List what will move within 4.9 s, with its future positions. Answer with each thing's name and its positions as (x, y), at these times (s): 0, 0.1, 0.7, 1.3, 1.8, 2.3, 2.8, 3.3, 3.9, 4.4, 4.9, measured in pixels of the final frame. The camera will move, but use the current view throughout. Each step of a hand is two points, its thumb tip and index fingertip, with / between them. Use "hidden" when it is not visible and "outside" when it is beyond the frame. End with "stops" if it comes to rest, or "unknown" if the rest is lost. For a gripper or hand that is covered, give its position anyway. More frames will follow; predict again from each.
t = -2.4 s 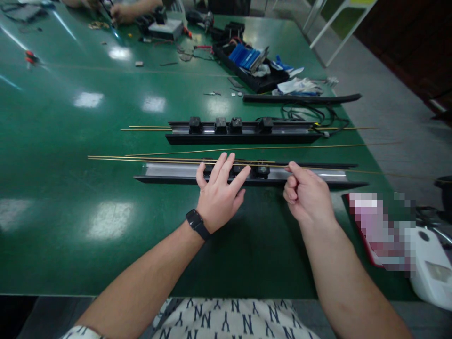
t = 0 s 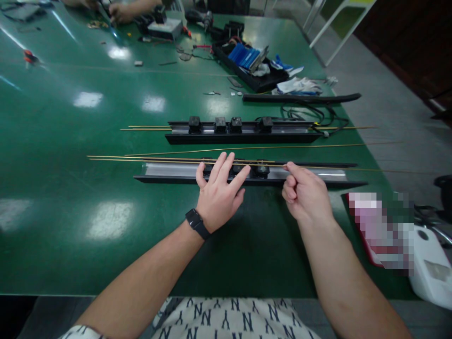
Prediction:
thin brass rod: (256, 166) (255, 166) (257, 166) (257, 165) (259, 165) (259, 165) (259, 165) (260, 166) (262, 166) stops

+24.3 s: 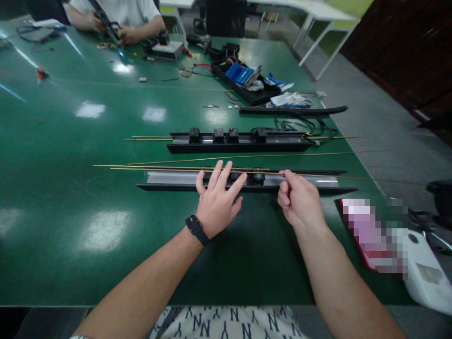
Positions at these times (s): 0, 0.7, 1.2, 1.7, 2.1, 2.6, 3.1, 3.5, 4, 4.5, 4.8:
thin brass rod: (268, 173) (255, 173) (251, 173) (242, 172) (237, 172) (231, 172) (223, 172) (217, 172) (213, 172) (209, 171) (209, 172)
right hand: (283, 167)/(281, 172) (279, 168)/(275, 173) (283, 168)/(280, 171) (279, 169)/(276, 172) (282, 168)/(279, 172) (275, 169)/(272, 173) stops

